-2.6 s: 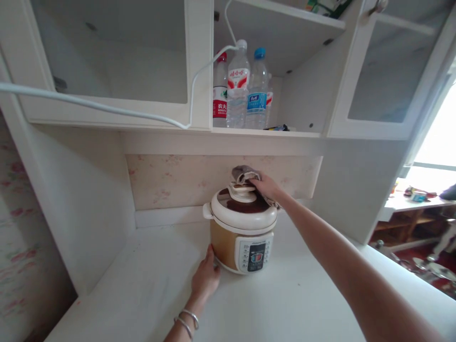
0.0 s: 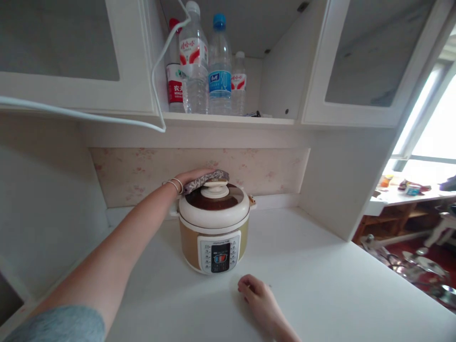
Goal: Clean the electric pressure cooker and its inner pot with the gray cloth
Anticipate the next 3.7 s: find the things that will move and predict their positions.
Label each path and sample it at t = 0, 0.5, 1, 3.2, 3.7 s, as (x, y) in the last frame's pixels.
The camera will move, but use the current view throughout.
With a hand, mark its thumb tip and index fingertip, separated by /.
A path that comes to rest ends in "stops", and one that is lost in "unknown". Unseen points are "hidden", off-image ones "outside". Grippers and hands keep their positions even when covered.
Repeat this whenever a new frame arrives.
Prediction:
gray patterned cloth: (207, 179) (199, 187) (192, 196) (206, 184) (199, 196)

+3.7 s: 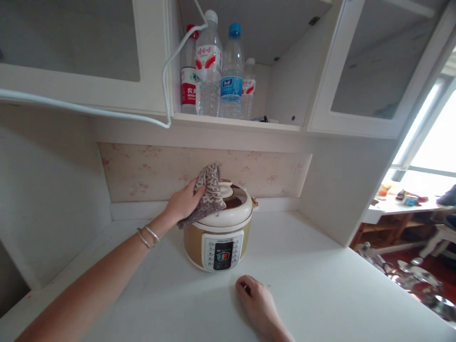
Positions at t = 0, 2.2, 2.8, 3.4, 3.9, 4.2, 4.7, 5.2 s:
gold and white electric pressure cooker: (218, 228) (210, 225) (228, 220) (258, 215) (260, 215) (260, 214) (260, 214) (255, 215)
gray patterned cloth: (206, 195) (233, 202) (263, 257) (328, 317) (334, 317) (328, 311) (327, 312) (322, 308)
left hand: (205, 187)/(200, 179) (190, 212)/(190, 196) (216, 210)/(214, 196) (250, 209)/(247, 195) (239, 209)/(248, 195) (239, 209)/(249, 196) (238, 209)/(244, 195) (228, 203)/(231, 194)
right hand: (241, 284)/(237, 291) (222, 212)/(232, 189) (267, 245)/(266, 229) (358, 306)/(345, 298) (361, 325)/(373, 317) (352, 322)/(356, 315) (353, 324)/(354, 320) (345, 319)/(346, 317)

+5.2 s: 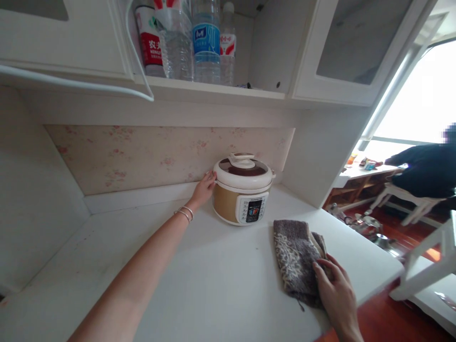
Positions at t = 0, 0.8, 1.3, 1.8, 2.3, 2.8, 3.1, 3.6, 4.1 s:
gold and white electric pressure cooker: (242, 191) (260, 186) (253, 191) stops
gray patterned cloth: (300, 259) (296, 258) (316, 259) (307, 263) (293, 269) stops
left hand: (215, 183)/(217, 174) (241, 197)/(240, 180) (189, 275)/(195, 265) (181, 282)/(188, 282) (180, 285)/(189, 284) (180, 280)/(185, 277) (176, 271)/(184, 267) (172, 268)/(177, 263) (172, 270)/(179, 266)
right hand: (317, 264)/(318, 262) (311, 266)/(312, 263) (329, 266)/(328, 262) unknown

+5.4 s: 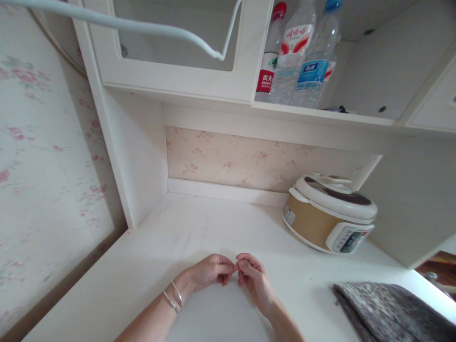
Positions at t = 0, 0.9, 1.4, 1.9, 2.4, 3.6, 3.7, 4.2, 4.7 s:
left hand: (236, 269)/(231, 275) (234, 256)/(230, 263) (235, 262)/(236, 268) (232, 262)/(230, 270) (236, 267)/(236, 272) (237, 265)/(234, 264) (236, 262)/(233, 265) (235, 259)/(234, 267) (237, 266)/(233, 266)
right hand: (241, 262)/(237, 259) (236, 263)/(239, 255) (235, 264)/(236, 261) (233, 268)/(234, 264) (233, 269)/(233, 266) (236, 264)/(233, 261) (235, 267)/(233, 262) (233, 270)/(233, 264) (234, 271)/(232, 267)

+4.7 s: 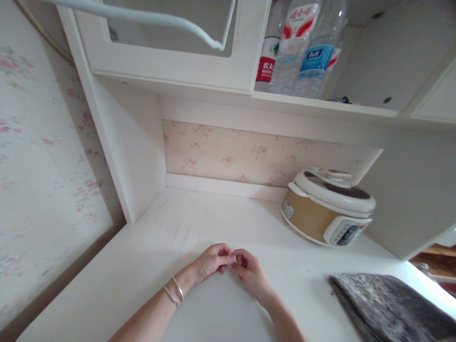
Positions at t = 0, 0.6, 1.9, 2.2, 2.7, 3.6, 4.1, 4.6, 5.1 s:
gold and white electric pressure cooker: (328, 208) (328, 208) (328, 208) (328, 208) (328, 208) (330, 207) (292, 207) (225, 196) (184, 191)
left hand: (236, 259)/(232, 259) (237, 262)/(232, 262) (236, 261)/(233, 261) (237, 250)/(234, 256) (297, 205)/(293, 215) (300, 192)/(301, 196) (257, 180)/(257, 185) (194, 173)/(193, 178) (153, 183)/(146, 180)
right hand: (232, 264)/(231, 260) (231, 263)/(231, 262) (232, 264)/(231, 262) (235, 267)/(231, 260) (239, 272)/(230, 263) (237, 269)/(232, 268) (241, 273)/(233, 267) (240, 273)/(233, 267) (236, 271)/(228, 266)

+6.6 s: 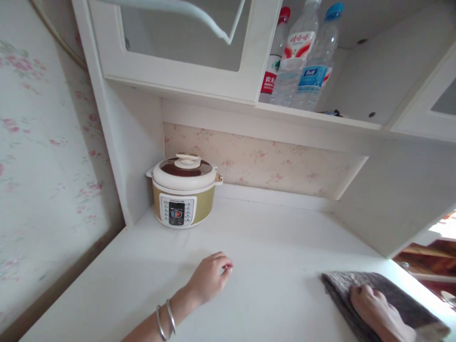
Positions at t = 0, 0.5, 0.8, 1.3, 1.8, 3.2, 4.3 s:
gray patterned cloth: hidden (235, 256) (155, 276) (147, 277) stops
left hand: (231, 267)/(234, 271) (242, 308)/(244, 311) unknown

